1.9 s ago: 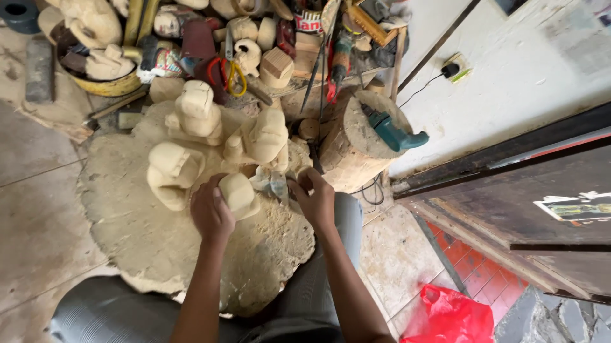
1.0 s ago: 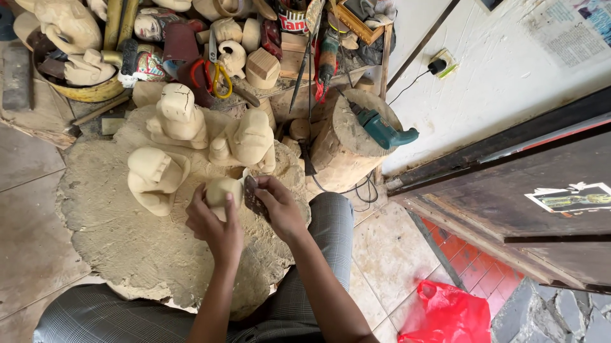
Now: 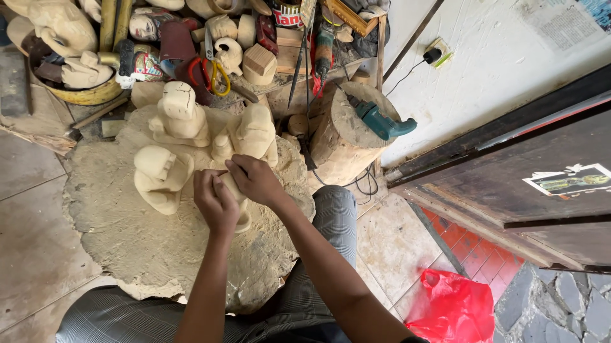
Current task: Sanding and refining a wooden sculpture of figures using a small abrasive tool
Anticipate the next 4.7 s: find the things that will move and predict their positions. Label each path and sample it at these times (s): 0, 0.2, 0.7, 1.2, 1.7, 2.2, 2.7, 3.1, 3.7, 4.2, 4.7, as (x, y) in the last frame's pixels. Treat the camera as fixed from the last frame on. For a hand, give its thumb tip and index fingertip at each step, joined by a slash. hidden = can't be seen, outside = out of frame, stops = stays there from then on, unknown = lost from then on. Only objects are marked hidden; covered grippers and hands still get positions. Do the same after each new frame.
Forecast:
small dark sandpaper piece: (222, 172) hidden hidden hidden hidden hidden hidden hidden hidden hidden (270, 218)
left hand: (214, 179)/(225, 179) (214, 180)/(225, 179) (217, 179)/(226, 179) (223, 179)/(229, 180) (223, 181)/(229, 181) (223, 182)/(229, 182) (223, 182)/(229, 182) (224, 181)/(230, 181) (226, 181)/(230, 179) (227, 182)/(232, 180) (218, 176)/(230, 174)
right hand: (228, 164)/(235, 175) (234, 175)/(240, 186) (234, 176)/(243, 193) (235, 177)/(244, 193) (227, 163)/(234, 177) (227, 157)/(236, 174) (229, 163)/(236, 178) (229, 162)/(236, 177) (241, 176)/(247, 192) (234, 158)/(241, 173) (269, 205)/(267, 223)

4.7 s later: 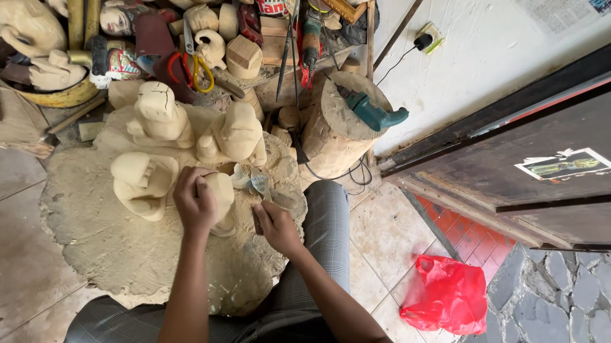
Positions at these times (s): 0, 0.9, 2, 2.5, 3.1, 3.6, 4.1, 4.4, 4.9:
pale carved wooden figure: (220, 197) (223, 220) (222, 206) (217, 208) (215, 205) (209, 198) (211, 198) stops
folded brown sandpaper with white backing: hidden hidden (247, 185) (218, 194) (223, 177) (207, 174) (202, 173) (210, 175) (205, 170)
left hand: (201, 180)/(214, 177) (219, 185)/(230, 188) (204, 194)/(211, 180) (195, 196)/(199, 188) (191, 197)/(207, 184) (192, 198)/(206, 185) (195, 198)/(208, 186) (199, 196)/(210, 186) (199, 195)/(209, 185)
right hand: (256, 207)/(255, 226) (271, 195)/(273, 194) (262, 183)/(260, 186) (241, 179)/(204, 181) (229, 190)/(219, 174) (219, 192)/(209, 170) (212, 182)/(199, 164) (226, 193)/(212, 172) (221, 184)/(205, 166)

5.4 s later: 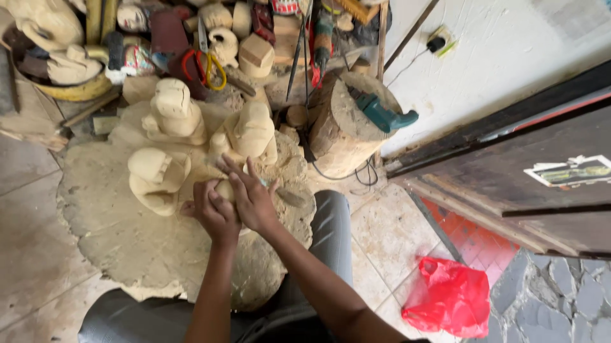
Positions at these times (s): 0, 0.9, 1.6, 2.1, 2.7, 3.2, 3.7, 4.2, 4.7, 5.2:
folded brown sandpaper with white backing: (225, 168) (220, 161) (226, 169) (221, 164) (228, 165) (237, 173) (234, 174) (226, 162) (222, 160) (228, 159)
right hand: (234, 175)/(219, 160) (235, 177)/(224, 166) (242, 186)/(228, 170) (234, 175)/(225, 161) (243, 187)/(229, 184) (249, 197)/(238, 178) (250, 196)/(239, 177) (245, 181)/(233, 172) (238, 174)/(231, 164) (246, 181)/(237, 166)

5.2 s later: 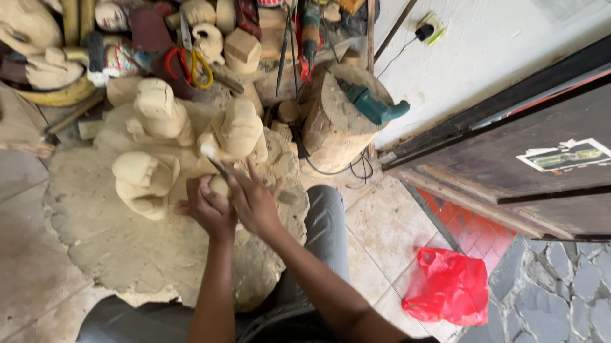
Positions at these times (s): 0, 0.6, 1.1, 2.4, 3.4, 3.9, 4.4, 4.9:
pale carved wooden figure: (220, 188) (226, 190) (230, 199) (231, 202) (212, 192) stops
folded brown sandpaper with white backing: (214, 158) (233, 190) (274, 190) (259, 177) (248, 174) (259, 184) (257, 186) (238, 188)
left hand: (201, 187)/(217, 177) (206, 184)/(217, 177) (236, 189)/(218, 175) (214, 156)/(219, 157) (236, 176)/(238, 165) (247, 199)/(240, 185) (210, 187)/(208, 174) (205, 179)/(220, 173)
right hand: (233, 179)/(224, 164) (249, 210)/(239, 196) (287, 190)/(273, 190) (273, 182)/(264, 179) (268, 165)/(253, 156) (272, 172)/(264, 171) (256, 166)/(247, 167) (232, 177)/(235, 158)

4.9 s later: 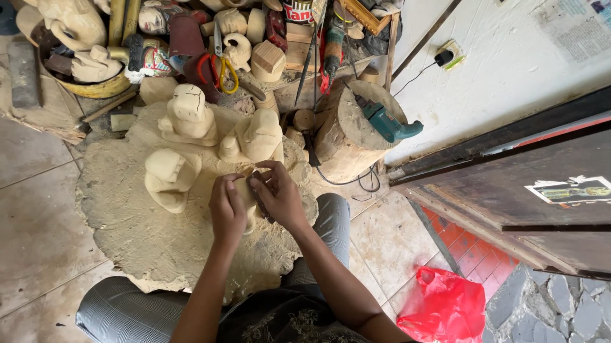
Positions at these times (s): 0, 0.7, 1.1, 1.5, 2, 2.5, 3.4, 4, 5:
pale carved wooden figure: (244, 198) (242, 189) (240, 183) (240, 184) (244, 183) (245, 182) (251, 181) stops
folded brown sandpaper with white backing: (259, 193) (254, 191) (252, 183) (240, 170) (244, 175) (244, 175) (256, 180) (245, 169) (247, 170)
right hand: (254, 183)/(258, 166) (253, 206)/(252, 190) (251, 195)/(248, 179) (240, 177)/(238, 169) (250, 182)/(246, 173) (249, 181)/(241, 169) (260, 190)/(251, 175) (251, 181)/(244, 168) (256, 182)/(247, 168)

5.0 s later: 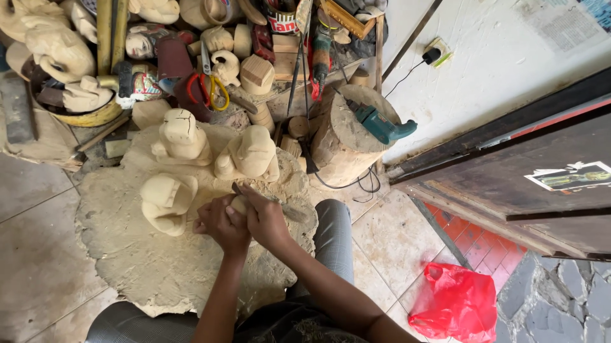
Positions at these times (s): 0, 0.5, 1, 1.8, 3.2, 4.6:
folded brown sandpaper with white backing: (239, 191) (238, 194) (248, 200) hidden hidden hidden
right hand: (248, 202)/(239, 189) (251, 205)/(236, 191) (253, 206)/(242, 194) (236, 190)/(223, 181) (249, 198)/(238, 181) (248, 189)/(235, 176)

